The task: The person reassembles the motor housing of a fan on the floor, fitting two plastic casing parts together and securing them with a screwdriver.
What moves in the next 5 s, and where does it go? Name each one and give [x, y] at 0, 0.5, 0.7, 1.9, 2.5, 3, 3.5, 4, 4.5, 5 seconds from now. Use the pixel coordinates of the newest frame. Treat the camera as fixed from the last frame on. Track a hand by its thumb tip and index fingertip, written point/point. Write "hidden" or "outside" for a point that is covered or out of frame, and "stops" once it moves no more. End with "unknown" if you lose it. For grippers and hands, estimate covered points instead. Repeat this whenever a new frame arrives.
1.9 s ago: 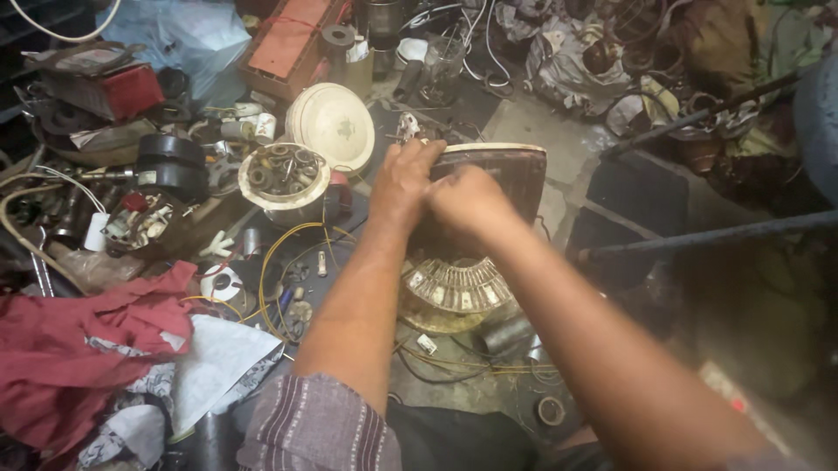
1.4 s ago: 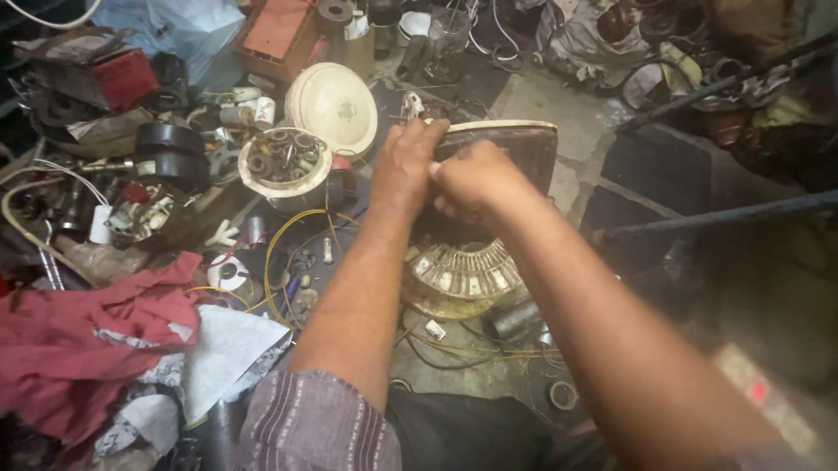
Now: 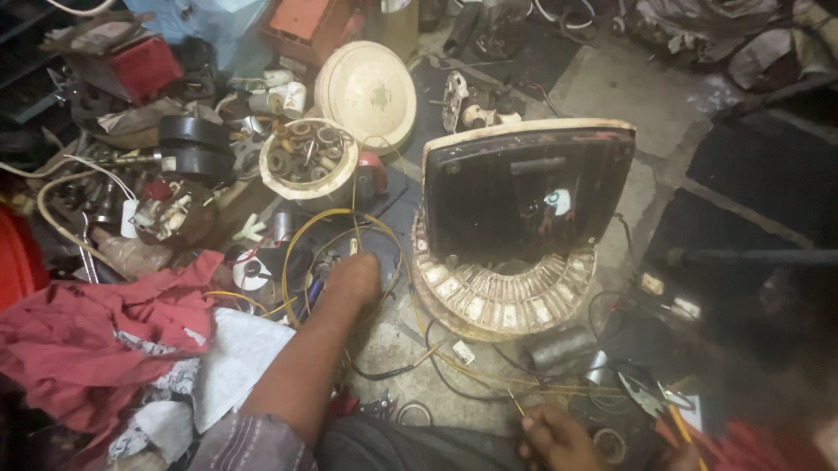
yellow-handled screwdriver: [519, 407] [510, 406] [513, 407] [635, 433] [650, 404] [632, 392] [625, 332] [625, 262] [610, 241] [611, 245]
small metal screw: hidden hidden hidden hidden [603, 383] [587, 372] [580, 321] [574, 277] [569, 240] [568, 235]
left hand: [369, 278]/[369, 275] [368, 268]/[371, 268] [370, 268]/[374, 271] [606, 441]/[611, 413] [603, 388]/[605, 378] [585, 380]/[585, 369] [570, 325]/[577, 296] [568, 229]/[619, 121] [571, 240]/[613, 120] [569, 242]/[611, 120]
right hand: [526, 424]/[521, 424] [519, 422]/[516, 419] [518, 419]/[514, 416] [608, 428]/[594, 429] [617, 392]/[607, 378] [598, 386]/[592, 376] [602, 329]/[604, 324] [593, 263]/[593, 256] [578, 241]/[580, 235] [580, 239]/[583, 234]

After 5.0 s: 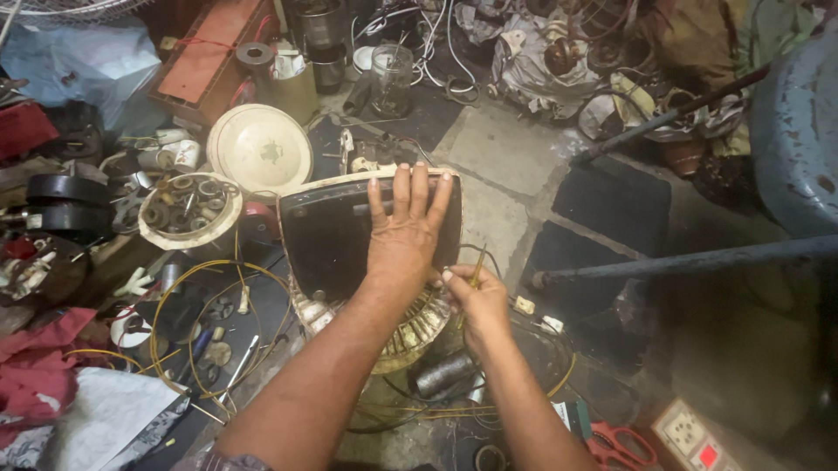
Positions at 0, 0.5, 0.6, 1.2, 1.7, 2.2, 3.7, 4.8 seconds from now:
yellow-handled screwdriver: [475, 279] [466, 301] [462, 303] [472, 299] [460, 283] [455, 286] [454, 285] hidden
left hand: [432, 279]/[444, 174] [440, 275]/[444, 174] [443, 273]/[444, 175] [437, 256]/[444, 175] [434, 254]/[442, 176] [432, 244]/[444, 176] [433, 246]/[442, 177] [454, 261]/[460, 232]
right hand: [448, 275]/[452, 271] [454, 270]/[455, 271] [451, 267]/[454, 271] [470, 304]/[471, 283] [470, 308]/[464, 288] [459, 286]/[458, 288] [449, 291]/[461, 290] [461, 297]/[465, 298]

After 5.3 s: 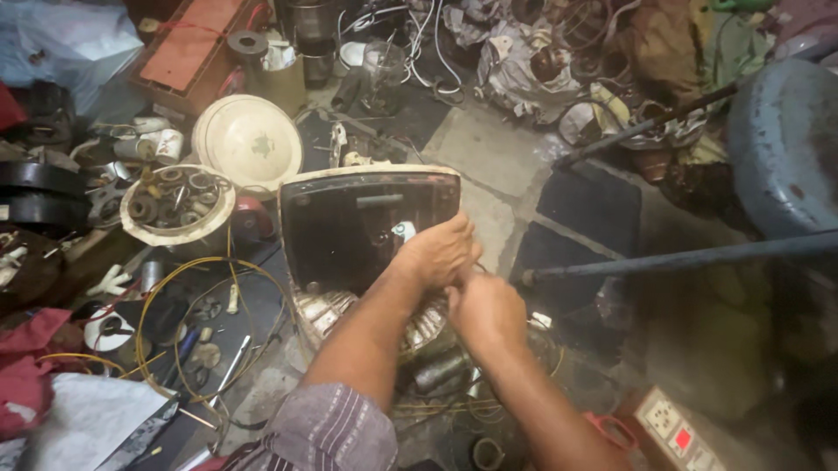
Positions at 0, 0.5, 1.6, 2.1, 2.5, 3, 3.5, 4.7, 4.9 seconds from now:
yellow-handled screwdriver: hidden hidden hidden hidden hidden hidden hidden [459, 284] [468, 306]
left hand: [460, 266]/[460, 248] [456, 256]/[453, 240] [453, 274]/[447, 262] [455, 266]/[447, 256] [458, 257]/[451, 249] [454, 264]/[447, 254] [458, 263]/[452, 252] stops
right hand: [451, 292]/[462, 286] [450, 292]/[459, 286] [464, 311]/[466, 307] [455, 296]/[464, 283] [457, 289]/[456, 280] [457, 289]/[464, 288] [455, 283]/[459, 286] [461, 280]/[454, 295] [457, 280]/[449, 295]

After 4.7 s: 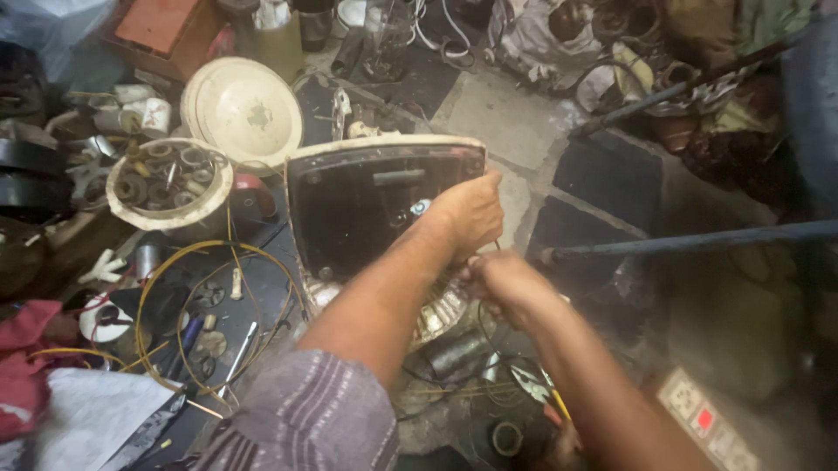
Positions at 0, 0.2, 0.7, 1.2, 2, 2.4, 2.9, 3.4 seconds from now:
yellow-handled screwdriver: [471, 268] [482, 291] [498, 257] [516, 220] [478, 184] [481, 187] [487, 182] [492, 178]
left hand: [471, 244]/[465, 229] [469, 239]/[462, 228] [465, 245]/[459, 235] [470, 220]/[497, 184] [475, 186]/[442, 146] [485, 187]/[446, 156] [472, 167]/[466, 158] [483, 166]/[468, 156]
right hand: [474, 264]/[466, 280] [469, 264]/[461, 280] [465, 264]/[470, 267] [512, 242]/[503, 221] [495, 221]/[483, 184] [502, 222]/[486, 185] [491, 213]/[483, 201] [490, 182]/[492, 194]

